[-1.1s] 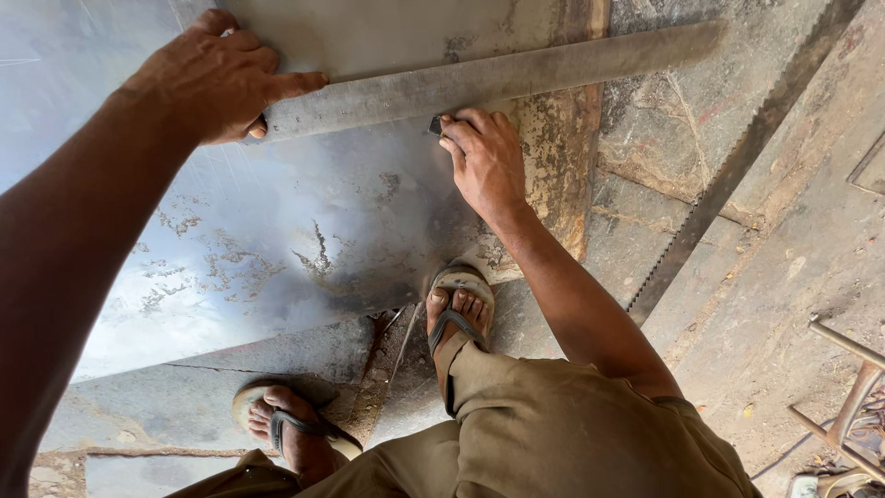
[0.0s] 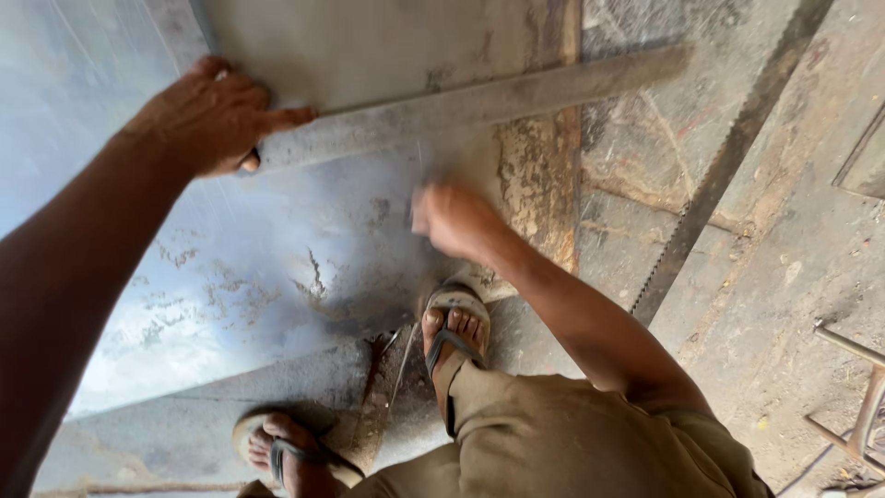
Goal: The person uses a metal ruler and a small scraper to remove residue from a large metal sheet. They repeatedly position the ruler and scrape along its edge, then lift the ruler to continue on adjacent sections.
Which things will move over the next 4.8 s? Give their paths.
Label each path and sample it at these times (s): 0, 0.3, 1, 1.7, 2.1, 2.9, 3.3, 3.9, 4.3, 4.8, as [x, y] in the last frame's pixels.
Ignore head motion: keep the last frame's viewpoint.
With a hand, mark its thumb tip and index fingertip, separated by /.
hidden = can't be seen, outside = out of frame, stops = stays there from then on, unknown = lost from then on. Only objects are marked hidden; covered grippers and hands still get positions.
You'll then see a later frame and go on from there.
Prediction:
L-shaped metal ruler: [401, 122] [402, 120] [404, 115] [407, 116] [411, 116] [415, 113] stops
small black scraper: [420, 214] [447, 147] [449, 142] [515, 86] [515, 82] [479, 139] [459, 137] [458, 143] [461, 199] [466, 136]
left hand: [244, 162]/[312, 111] [245, 164]/[306, 112] [242, 164]/[306, 114] [245, 161]/[310, 104] [248, 158]/[311, 103] [372, 145]/[360, 101] stops
right hand: [424, 196]/[419, 188] [449, 159]/[452, 142] [449, 166]/[453, 153] [496, 127]/[517, 72] [514, 119]/[525, 63] [487, 144]/[491, 122] [462, 154]/[468, 139] [464, 160]/[467, 146] [469, 185]/[469, 176] [473, 151]/[476, 136]

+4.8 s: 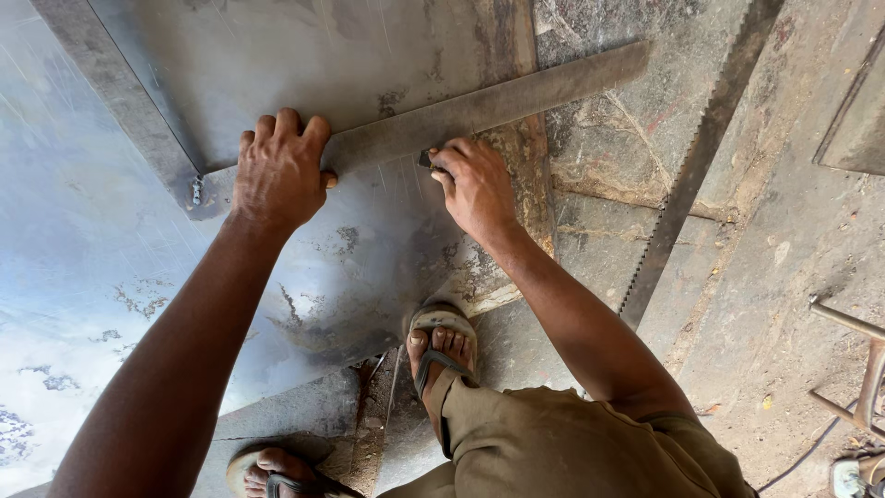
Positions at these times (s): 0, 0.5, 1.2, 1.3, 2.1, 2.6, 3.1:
L-shaped metal ruler: [376, 141] [372, 146] [379, 145] [371, 138] [409, 108] [321, 110] [158, 258]
small black scraper: [429, 159] [426, 163] [463, 117] [461, 109] [494, 89] [428, 107] [235, 215]
large metal sheet: [228, 149] [228, 149] [228, 149] [228, 149] [262, 141] [306, 149] [178, 163]
left hand: [335, 181]/[316, 142] [331, 182]/[314, 144] [310, 154]/[309, 129] [269, 177]/[268, 155] outside [93, 414]/[75, 433] [65, 315]/[49, 291]
right hand: [438, 173]/[439, 158] [435, 175]/[436, 160] [459, 147]/[461, 83] [458, 146]/[463, 85] [488, 123]/[505, 77] [419, 135]/[423, 80] [247, 233]/[209, 191]

